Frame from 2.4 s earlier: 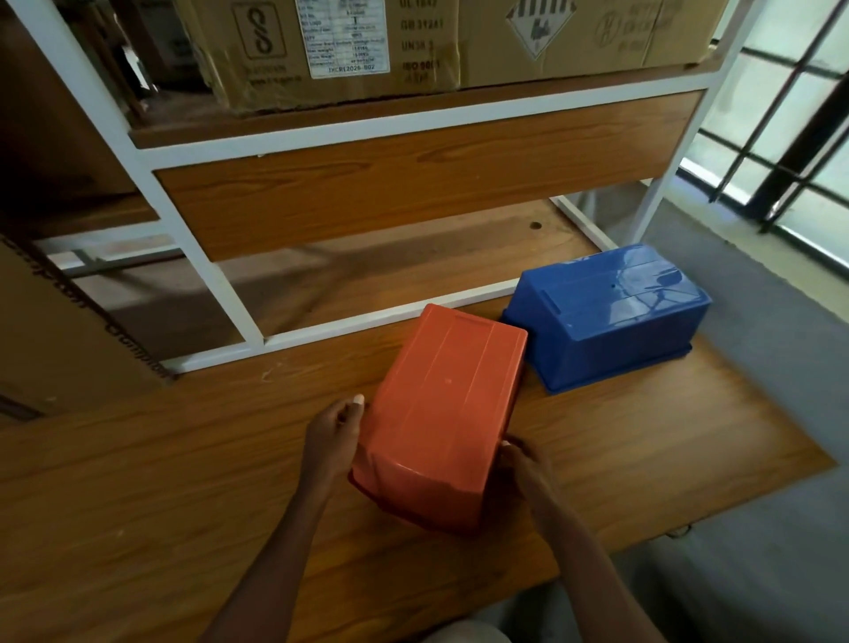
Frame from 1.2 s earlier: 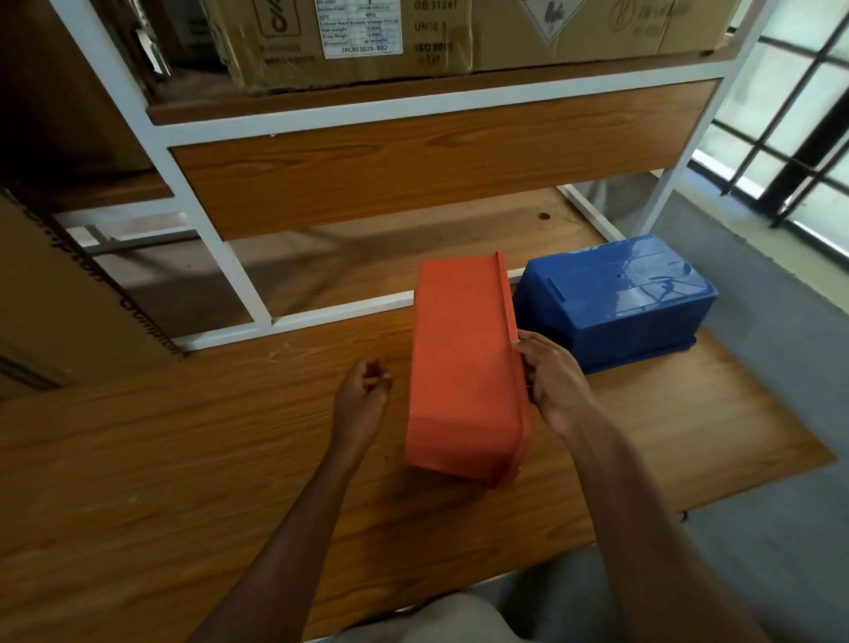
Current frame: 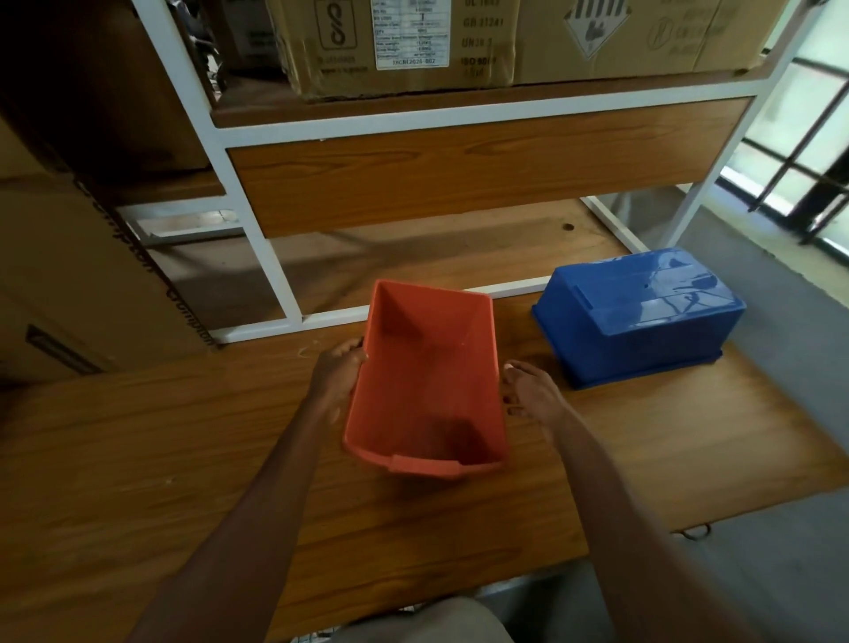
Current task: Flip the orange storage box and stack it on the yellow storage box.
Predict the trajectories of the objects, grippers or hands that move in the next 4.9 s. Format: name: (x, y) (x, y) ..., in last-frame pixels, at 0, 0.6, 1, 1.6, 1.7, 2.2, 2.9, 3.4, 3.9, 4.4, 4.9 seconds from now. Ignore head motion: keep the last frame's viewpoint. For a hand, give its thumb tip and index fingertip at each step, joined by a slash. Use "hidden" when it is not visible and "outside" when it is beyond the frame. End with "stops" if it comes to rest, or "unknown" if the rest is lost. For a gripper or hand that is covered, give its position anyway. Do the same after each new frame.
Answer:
orange plastic storage box: (427, 379) (423, 391) (406, 409) (230, 587) (178, 639) outside outside outside outside outside outside
left hand: (366, 347)/(375, 343) (355, 369)/(364, 358) (324, 402)/(343, 394) outside outside outside outside outside outside outside outside
right hand: (505, 368)/(505, 363) (494, 371)/(480, 364) (477, 371)/(459, 370) (290, 474)/(276, 473) (245, 505)/(230, 505) outside outside outside outside outside outside

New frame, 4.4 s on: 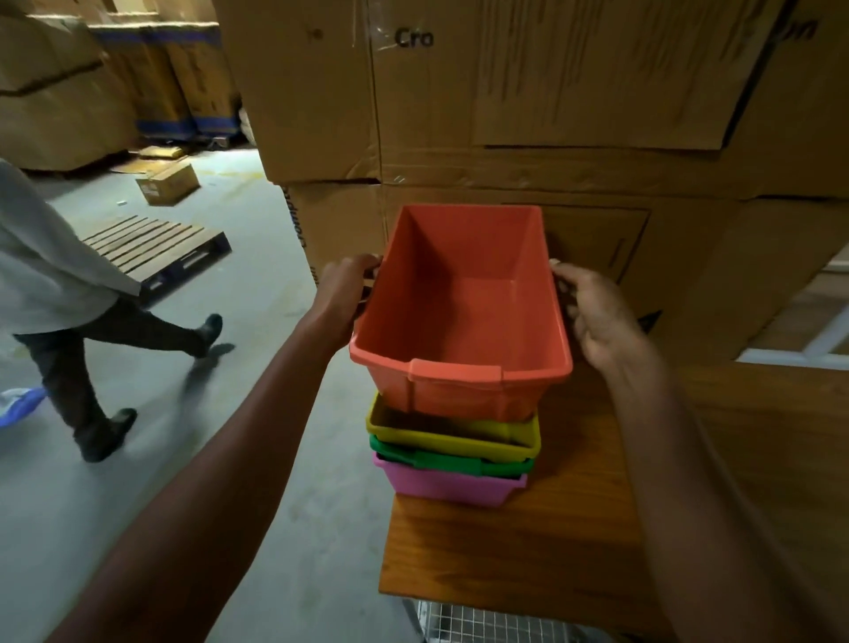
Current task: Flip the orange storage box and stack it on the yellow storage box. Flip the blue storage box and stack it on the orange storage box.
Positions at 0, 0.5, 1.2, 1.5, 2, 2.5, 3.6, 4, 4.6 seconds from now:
orange plastic storage box: (464, 310) (466, 319) (464, 345) (463, 355) (463, 355) (460, 355) hidden hidden hidden
left hand: (373, 263)/(396, 271) (380, 291)/(397, 298) (382, 314)/(397, 313) (384, 327)/(399, 333) (381, 330)/(396, 334) (394, 295)/(402, 291) outside outside outside
right hand: (546, 259)/(532, 266) (545, 288)/(529, 290) (534, 314)/(520, 316) (531, 327)/(518, 331) (533, 335)/(522, 338) (573, 348)/(569, 341) outside outside outside

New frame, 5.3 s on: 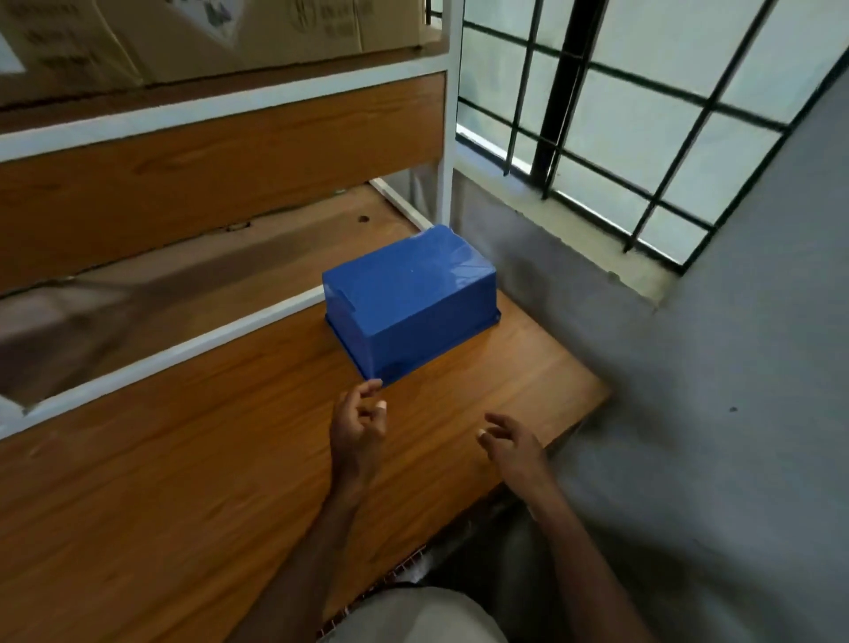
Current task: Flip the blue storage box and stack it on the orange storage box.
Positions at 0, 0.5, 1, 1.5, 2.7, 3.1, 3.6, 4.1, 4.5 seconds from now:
blue plastic storage box: (411, 301) (419, 306) (437, 339) (459, 350) (457, 319) (440, 331) (425, 349) (399, 392) (305, 536)
left hand: (380, 401)/(380, 380) (372, 264)/(353, 248) (374, 304)/(367, 313) (413, 350)/(416, 349) (465, 266)/(451, 274) (395, 307)/(386, 296) (363, 356)/(359, 347) (325, 414)/(325, 403) outside/(221, 622)
right hand: (479, 429)/(483, 413) (479, 377)/(478, 370) (504, 368)/(498, 365) (527, 354)/(517, 351) (482, 285)/(469, 276) (485, 293)/(476, 296) (478, 307)/(467, 311) (458, 332)/(446, 338) (345, 433)/(328, 437)

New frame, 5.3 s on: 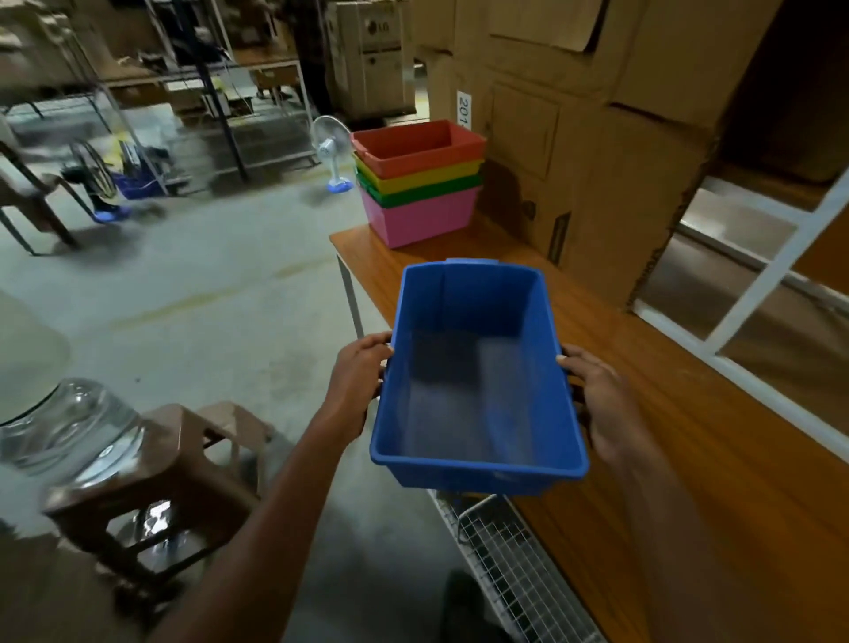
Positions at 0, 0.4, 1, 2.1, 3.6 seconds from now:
blue plastic storage box: (476, 377) (426, 242) (396, 135) (386, 86) (406, 118)
left hand: (384, 351)/(400, 337) (348, 226)/(363, 218) (341, 104)/(357, 105) (369, 48)/(379, 56) (393, 92)/(403, 100)
right hand: (559, 354)/(545, 348) (491, 216)/(483, 212) (446, 107)/(445, 107) (418, 61)/(417, 68) (425, 106)/(429, 116)

